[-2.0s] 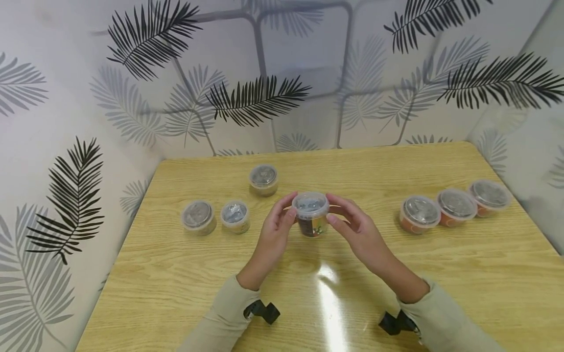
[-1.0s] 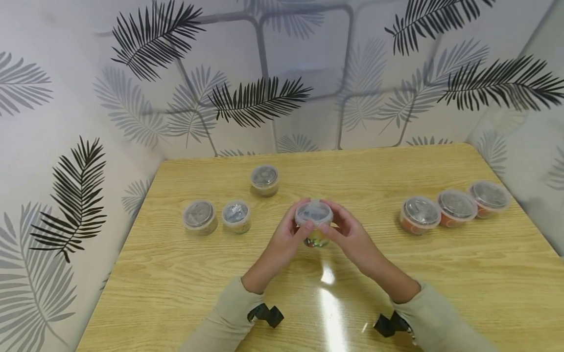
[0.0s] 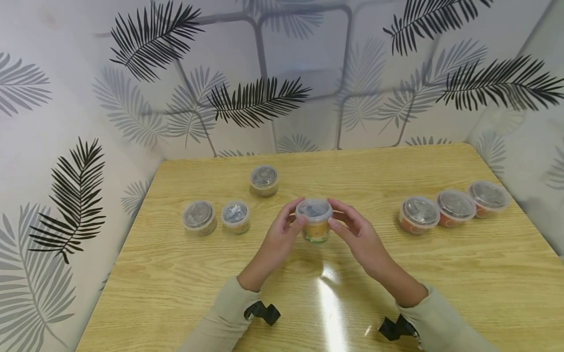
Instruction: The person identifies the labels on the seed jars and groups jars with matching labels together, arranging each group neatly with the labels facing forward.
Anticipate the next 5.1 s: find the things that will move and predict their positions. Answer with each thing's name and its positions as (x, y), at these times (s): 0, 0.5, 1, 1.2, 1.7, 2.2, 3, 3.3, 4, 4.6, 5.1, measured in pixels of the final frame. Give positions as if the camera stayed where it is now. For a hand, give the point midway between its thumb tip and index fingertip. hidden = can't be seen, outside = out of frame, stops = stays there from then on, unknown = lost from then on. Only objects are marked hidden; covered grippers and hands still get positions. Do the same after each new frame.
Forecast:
small clear seed jar with yellow label: (315, 219) (316, 219) (316, 224) (317, 224) (316, 221) (321, 226) (344, 203) (349, 208) (352, 218) (350, 216) (348, 211)
left hand: (304, 204) (306, 206) (315, 209) (314, 210) (308, 207) (315, 214) (335, 197) (339, 201) (347, 212) (343, 211) (340, 209)
right hand: (327, 208) (328, 209) (322, 212) (322, 213) (327, 210) (327, 216) (349, 198) (352, 202) (355, 207) (349, 208) (347, 202)

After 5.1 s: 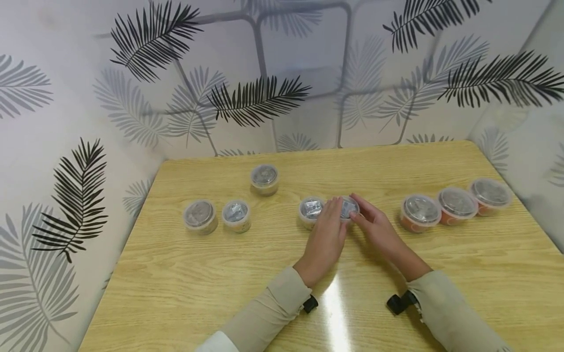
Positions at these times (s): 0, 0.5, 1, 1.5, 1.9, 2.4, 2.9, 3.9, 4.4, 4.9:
small clear seed jar with yellow label: (236, 216) (236, 216) (236, 216) (236, 216) (236, 216) (236, 215) (242, 215) (265, 199) stops
left hand: (341, 207) (339, 208) (317, 211) (262, 205) (239, 212) (234, 212) (239, 212) (260, 197) (257, 196) (260, 200)
right hand: (348, 201) (348, 201) (347, 197) (306, 206) (277, 215) (254, 210) (252, 207) (273, 191) (276, 194) (274, 196)

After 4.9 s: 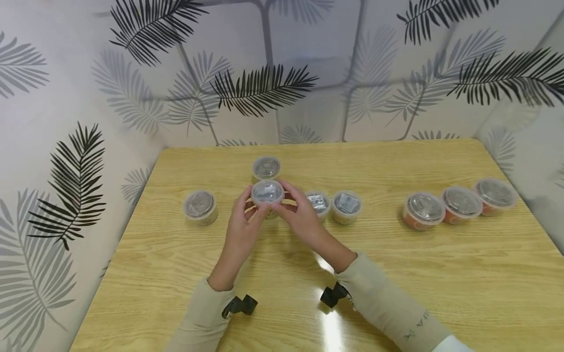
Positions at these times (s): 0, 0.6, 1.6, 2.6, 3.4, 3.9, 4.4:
small clear seed jar with yellow label: (267, 198) (269, 200) (274, 213) (282, 212) stops
left hand: (263, 193) (262, 194) (270, 206) (278, 206) (258, 184) (259, 168) (259, 170)
right hand: (278, 190) (278, 193) (285, 207) (289, 211) (289, 198) (282, 170) (279, 165)

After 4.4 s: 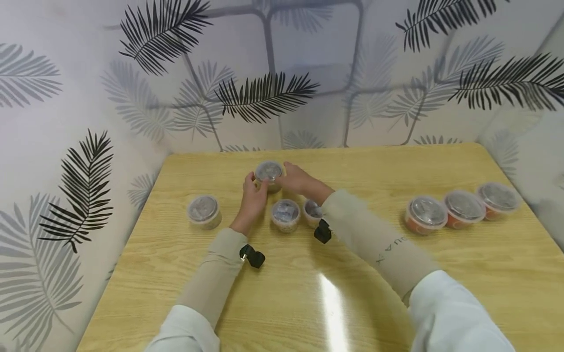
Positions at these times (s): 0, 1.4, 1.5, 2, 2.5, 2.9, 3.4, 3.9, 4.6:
wide seed jar with gray lid: (270, 176) (272, 169) (272, 170) (266, 178) (265, 182) (262, 186) (253, 197) (245, 208) (241, 211)
left hand: (262, 175) (264, 173) (263, 175) (259, 176) (259, 179) (256, 184) (249, 198) (242, 209) (238, 211)
right hand: (281, 170) (277, 167) (277, 167) (273, 174) (274, 176) (271, 181) (263, 191) (256, 201) (251, 203)

